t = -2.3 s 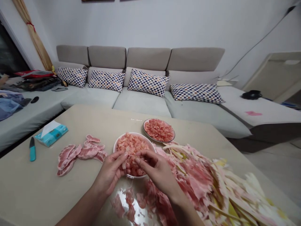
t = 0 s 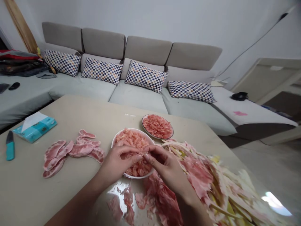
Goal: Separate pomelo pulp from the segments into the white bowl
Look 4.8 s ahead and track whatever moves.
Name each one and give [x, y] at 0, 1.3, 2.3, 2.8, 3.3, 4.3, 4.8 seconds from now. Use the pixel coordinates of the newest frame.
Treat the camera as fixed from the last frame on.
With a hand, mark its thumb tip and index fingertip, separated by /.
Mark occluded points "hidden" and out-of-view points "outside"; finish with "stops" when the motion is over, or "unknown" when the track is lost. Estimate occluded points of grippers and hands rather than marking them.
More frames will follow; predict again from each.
pink pomelo segment piece: [132, 155] [128, 155] [128, 157] [127, 155] [130, 155] [119, 145] [117, 143]
left hand: [141, 154]/[143, 152] [131, 154]/[137, 154] [134, 155]/[139, 155] [134, 154]/[137, 155] [137, 155]/[140, 159] [127, 140]/[130, 136] [124, 140]/[124, 136]
right hand: [145, 153]/[143, 153] [148, 153]/[147, 154] [149, 152]/[149, 153] [150, 152]/[148, 150] [141, 156]/[137, 154] [164, 205]/[166, 215] [149, 168]/[135, 164]

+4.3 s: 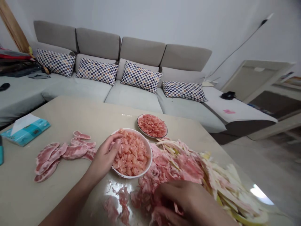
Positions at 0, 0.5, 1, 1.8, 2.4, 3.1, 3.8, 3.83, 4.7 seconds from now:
pink pomelo segment piece: [113, 145] [111, 143] [112, 152] [119, 163] [119, 165] [114, 164] [120, 164] stops
left hand: [121, 140]/[124, 136] [118, 140]/[118, 136] [120, 153]/[116, 142] [127, 163]/[124, 157] [127, 163]/[124, 161] [123, 161]/[121, 160] [126, 162]/[125, 158] [127, 162]/[125, 158] [130, 172]/[125, 161]
right hand: [157, 202]/[158, 211] [143, 167]/[130, 163] [140, 155]/[132, 150] [129, 159]/[126, 156] [129, 163]/[126, 157] [139, 156]/[135, 153] [135, 158]/[131, 152] [134, 160]/[130, 153] [136, 164]/[131, 168]

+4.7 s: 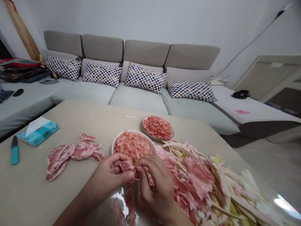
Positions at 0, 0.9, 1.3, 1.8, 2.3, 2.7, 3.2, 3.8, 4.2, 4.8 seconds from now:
left hand: [135, 174]/[131, 163] [131, 160]/[133, 156] [132, 161]/[132, 159] [133, 165]/[132, 165] [132, 164]/[130, 152] [131, 163]/[129, 157] [136, 169]/[134, 164] [132, 164]/[130, 162] [132, 163]/[130, 160] [134, 168]/[132, 165]
right hand: [142, 167]/[137, 170] [141, 169]/[134, 158] [140, 172]/[133, 168] [152, 166]/[148, 164] [150, 178]/[141, 180] [146, 186]/[138, 189] [136, 171]/[133, 167] [144, 165]/[138, 159] [139, 163]/[135, 150] [141, 167]/[138, 175]

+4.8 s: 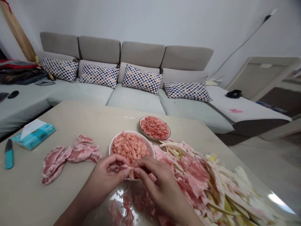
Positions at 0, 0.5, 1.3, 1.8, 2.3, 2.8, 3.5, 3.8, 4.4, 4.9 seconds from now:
pink pomelo segment piece: [127, 170] [120, 167] [125, 169] [120, 168] [124, 171] [114, 169] [123, 173] [119, 168] [120, 177] [121, 185]
left hand: [130, 169]/[129, 166] [128, 168]/[127, 166] [129, 170]/[127, 167] [126, 166]/[124, 162] [129, 170]/[133, 169] [120, 166]/[125, 166] [122, 170]/[128, 172] [124, 164]/[128, 167] [143, 206]/[146, 210] [122, 159]/[133, 164]
right hand: [137, 167]/[135, 176] [148, 158]/[141, 157] [135, 169]/[129, 167] [140, 166]/[135, 163] [136, 169]/[130, 167] [137, 171]/[132, 171] [135, 174]/[131, 176] [138, 170]/[133, 171] [152, 156]/[148, 154] [140, 176]/[131, 172]

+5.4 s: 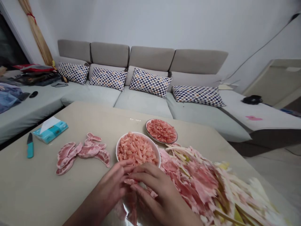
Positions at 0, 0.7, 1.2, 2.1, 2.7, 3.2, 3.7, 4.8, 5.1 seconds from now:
pink pomelo segment piece: [128, 181] [125, 176] [124, 177] [127, 182] [124, 176] [126, 173] [124, 175] stops
left hand: [124, 166]/[134, 163] [128, 179]/[127, 173] [126, 180]/[127, 179] [129, 186]/[126, 183] [126, 183]/[124, 169] [124, 178]/[123, 167] [124, 177]/[122, 169] [121, 174]/[123, 167] [124, 181]/[122, 165]
right hand: [134, 183]/[126, 180] [134, 175]/[127, 175] [130, 176]/[125, 175] [127, 183]/[136, 187] [127, 179]/[128, 184] [137, 170]/[138, 174] [128, 175]/[125, 175] [124, 177]/[125, 183] [126, 177]/[123, 182]

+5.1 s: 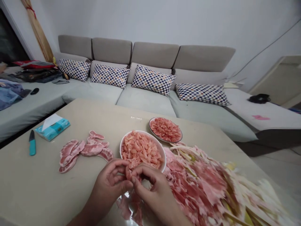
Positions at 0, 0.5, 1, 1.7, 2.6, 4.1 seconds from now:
pink pomelo segment piece: [129, 173] [130, 172] [129, 173] [127, 162] [146, 170] [134, 174]
left hand: [131, 182]/[128, 164] [129, 175]/[130, 167] [127, 170]/[128, 166] [123, 159]/[126, 155] [145, 172]/[141, 161] [133, 174]/[133, 174]
right hand: [132, 177]/[130, 182] [132, 177]/[130, 182] [135, 178]/[133, 182] [150, 163]/[150, 168] [149, 168]/[148, 175] [133, 179]/[134, 168]

